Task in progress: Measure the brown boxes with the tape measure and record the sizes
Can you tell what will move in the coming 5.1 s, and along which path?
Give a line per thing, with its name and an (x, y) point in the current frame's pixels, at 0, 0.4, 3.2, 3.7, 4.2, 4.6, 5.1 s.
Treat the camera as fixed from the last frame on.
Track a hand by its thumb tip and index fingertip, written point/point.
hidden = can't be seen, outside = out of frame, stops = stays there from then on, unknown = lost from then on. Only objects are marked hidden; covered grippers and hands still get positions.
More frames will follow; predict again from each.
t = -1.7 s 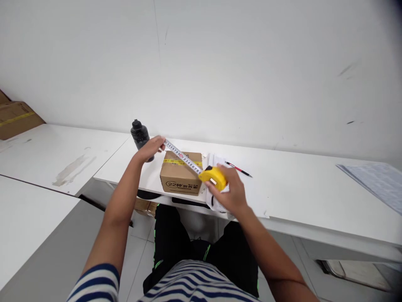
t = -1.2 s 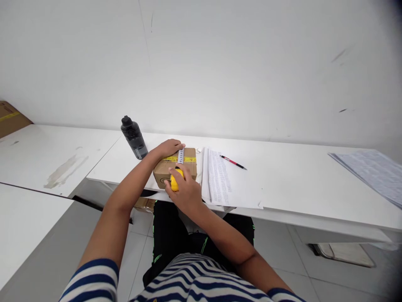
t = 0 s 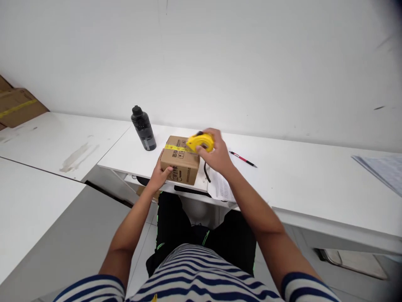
small brown cardboard box: (180, 159) (183, 167) (182, 155) stops
yellow tape measure: (200, 143) (172, 142) (229, 173) stops
red and black pen: (243, 159) (243, 159) (243, 159) (243, 159) (244, 155) (271, 160) (263, 184)
left hand: (171, 167)/(165, 151) (162, 139)/(167, 145) (230, 167)/(223, 165) stops
right hand: (197, 148)/(201, 134) (172, 148)/(168, 133) unknown

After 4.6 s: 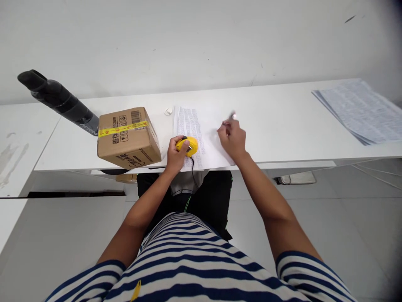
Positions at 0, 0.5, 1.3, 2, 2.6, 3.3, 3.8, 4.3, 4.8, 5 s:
yellow tape measure: (188, 146) (188, 145) (189, 145) (189, 145) (189, 145) (190, 152) (182, 158) (144, 183) (126, 163) (129, 162)
red and black pen: (231, 120) (224, 148) (224, 148) (226, 147) (229, 148) (231, 156) (184, 139) stops
left hand: (188, 140)/(183, 137) (188, 139)/(183, 136) (189, 140)/(184, 137) (189, 141)/(184, 137) (188, 141)/(184, 137) (189, 150)/(188, 141) (174, 176)/(165, 155) (85, 134)/(85, 137) (128, 123)/(127, 125) (116, 109)/(115, 109)
right hand: (221, 127)/(220, 123) (202, 143)/(208, 154) (202, 147)/(209, 157) (204, 146)/(211, 156) (206, 145)/(213, 156) (210, 145)/(212, 146) (183, 175)/(183, 150) (137, 190)/(145, 177) (105, 173)/(108, 152) (116, 172)/(118, 150)

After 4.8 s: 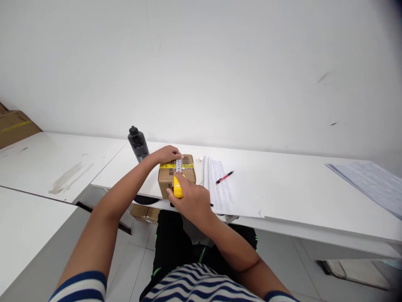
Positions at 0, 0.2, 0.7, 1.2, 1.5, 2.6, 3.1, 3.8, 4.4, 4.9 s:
small brown cardboard box: (175, 174) (175, 174) (176, 172) (176, 185) (180, 185) (175, 177) (175, 178) (177, 182) (176, 178) (184, 172)
yellow tape measure: (178, 185) (183, 184) (205, 175) (156, 166) (162, 168) (204, 167) (189, 164) (170, 164) (173, 162) (196, 152)
left hand: (184, 158)/(180, 159) (183, 148)/(180, 148) (180, 188)/(175, 156) (152, 183)/(153, 173) (158, 178)/(149, 169) (156, 177)/(157, 168) (156, 177)/(157, 168) (158, 175)/(152, 166) (159, 174)/(154, 166) (169, 171)/(164, 163)
right hand: (171, 187)/(175, 173) (177, 188)/(181, 173) (200, 182)/(211, 169) (157, 171)/(148, 159) (162, 172)/(153, 164) (206, 171)/(195, 159) (190, 170)/(182, 149) (169, 171)/(166, 148) (178, 163)/(168, 149) (193, 157)/(202, 134)

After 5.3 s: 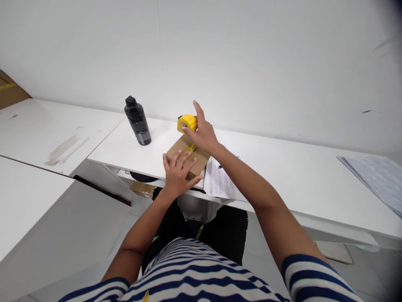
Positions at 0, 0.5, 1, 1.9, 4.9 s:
small brown cardboard box: (188, 156) (187, 158) (189, 153) (189, 153) (195, 150)
yellow tape measure: (187, 124) (183, 135) (234, 90) (218, 151) (191, 138)
left hand: (203, 176)/(197, 160) (202, 173)/(195, 159) (203, 174)/(194, 160) (204, 175)/(194, 161) (186, 149)/(183, 142)
right hand: (182, 127)/(194, 100) (182, 124)/(181, 103) (223, 105)/(208, 93) (214, 158)/(214, 143) unknown

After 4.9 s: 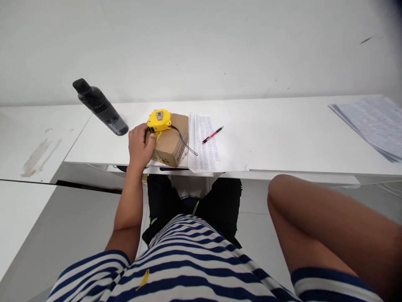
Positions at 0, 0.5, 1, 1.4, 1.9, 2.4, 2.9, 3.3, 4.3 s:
yellow tape measure: (160, 120) (160, 119) (158, 118) (177, 148) (209, 176) (202, 152) (198, 148) stops
red and black pen: (213, 135) (213, 135) (213, 135) (213, 135) (213, 135) (207, 132) (241, 152) (234, 150) (235, 149)
left hand: (155, 133)/(152, 126) (155, 134)/(151, 126) (148, 130)/(148, 128) (163, 144)/(167, 138) (209, 184)/(203, 158) (205, 157)/(195, 138) (201, 152)/(191, 136) (202, 152)/(193, 137) (203, 154)/(196, 139)

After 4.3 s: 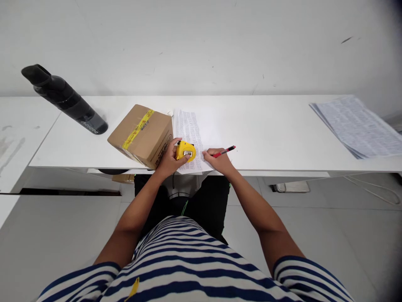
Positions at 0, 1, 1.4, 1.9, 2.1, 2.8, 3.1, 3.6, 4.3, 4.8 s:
small brown cardboard box: (141, 136) (141, 136) (141, 136) (141, 136) (141, 136) (141, 136) (141, 136) (141, 136) (141, 136) (133, 145)
yellow tape measure: (185, 152) (185, 150) (192, 172) (155, 185) (133, 187) (143, 103) (146, 111) (170, 145) (175, 167) (175, 187)
red and black pen: (222, 153) (224, 154) (203, 150) (187, 140) stops
left hand: (190, 156)/(182, 140) (187, 155)/(178, 140) (191, 180)/(186, 161) (153, 200)/(139, 176) (121, 200)/(128, 198) (118, 151)/(120, 168) (117, 153)/(119, 168) (116, 119)/(111, 129) (109, 127)/(104, 141) (139, 162)/(131, 141)
right hand: (202, 152)/(214, 159) (202, 151)/(214, 161) (211, 145)/(212, 138) (152, 201)/(154, 175) (139, 198)/(126, 175) (149, 116)/(140, 97) (153, 122)/(148, 102) (162, 156)/(170, 142) (172, 174)/(181, 163) (172, 196)/(181, 184)

